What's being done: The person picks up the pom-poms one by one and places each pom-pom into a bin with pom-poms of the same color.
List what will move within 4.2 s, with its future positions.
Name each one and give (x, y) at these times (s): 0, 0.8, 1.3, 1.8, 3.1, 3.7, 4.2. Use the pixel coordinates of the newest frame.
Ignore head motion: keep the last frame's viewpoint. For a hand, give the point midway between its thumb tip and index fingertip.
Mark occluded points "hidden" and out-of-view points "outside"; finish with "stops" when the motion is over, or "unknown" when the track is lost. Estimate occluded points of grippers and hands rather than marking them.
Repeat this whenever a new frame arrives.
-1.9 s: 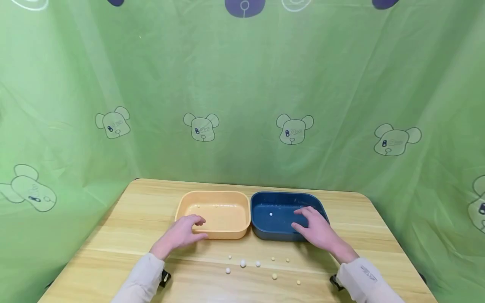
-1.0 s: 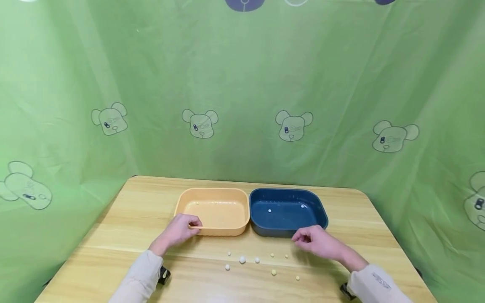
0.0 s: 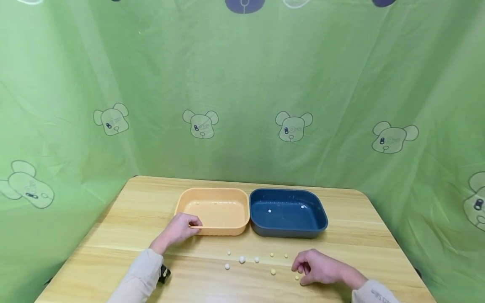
small yellow pom-pom: (297, 278) (295, 276) (295, 274) (296, 272) (282, 253) (276, 244) (269, 237)

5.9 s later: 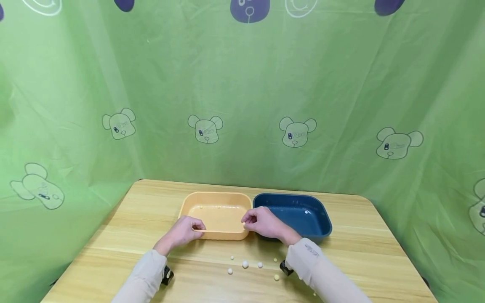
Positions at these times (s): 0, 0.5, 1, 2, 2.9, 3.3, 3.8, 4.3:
small yellow pom-pom: (244, 224) (239, 221) (237, 216) (236, 209) (235, 205) (241, 215) stops
right hand: (255, 224) (251, 221) (249, 217) (249, 209) (249, 204) (248, 203) (252, 204) (263, 208)

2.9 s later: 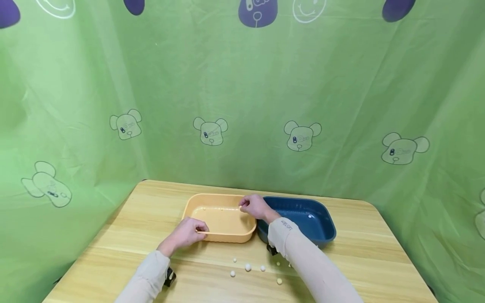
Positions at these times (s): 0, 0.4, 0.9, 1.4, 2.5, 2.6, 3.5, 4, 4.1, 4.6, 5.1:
small yellow pom-pom: (240, 207) (247, 216) stops
right hand: (252, 207) (252, 206) (256, 207) (267, 211) (304, 243) (306, 246) (307, 266) stops

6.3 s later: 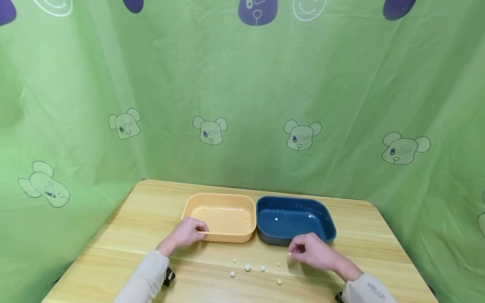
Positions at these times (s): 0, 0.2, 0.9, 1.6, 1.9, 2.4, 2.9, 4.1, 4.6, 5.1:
small yellow pom-pom: (290, 254) (288, 251) (276, 240) (259, 232) (253, 230) (244, 228) (241, 226) (239, 215) (240, 212) (235, 227)
right hand: (300, 254) (298, 251) (287, 240) (270, 232) (265, 230) (256, 228) (253, 226) (252, 215) (253, 211) (253, 210)

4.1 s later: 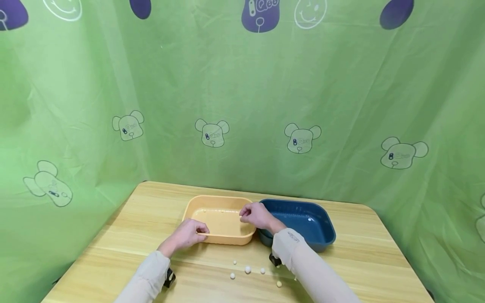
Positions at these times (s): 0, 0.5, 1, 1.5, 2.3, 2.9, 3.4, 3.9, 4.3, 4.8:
small yellow pom-pom: (240, 216) (241, 213) (236, 228) stops
right hand: (252, 217) (253, 213) (253, 212) (260, 216) (285, 240) (296, 269) (293, 283) stops

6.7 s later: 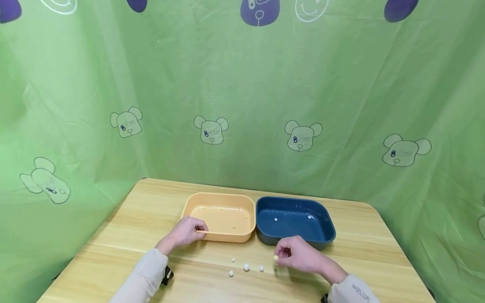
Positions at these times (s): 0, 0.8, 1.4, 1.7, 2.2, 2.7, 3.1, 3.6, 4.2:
larger yellow pom-pom: (276, 258) (269, 246) (263, 240) (258, 236) (250, 229) (245, 226) (244, 222) (244, 219) (243, 215)
right hand: (287, 257) (280, 247) (274, 241) (270, 237) (261, 230) (256, 226) (255, 223) (256, 220) (254, 215)

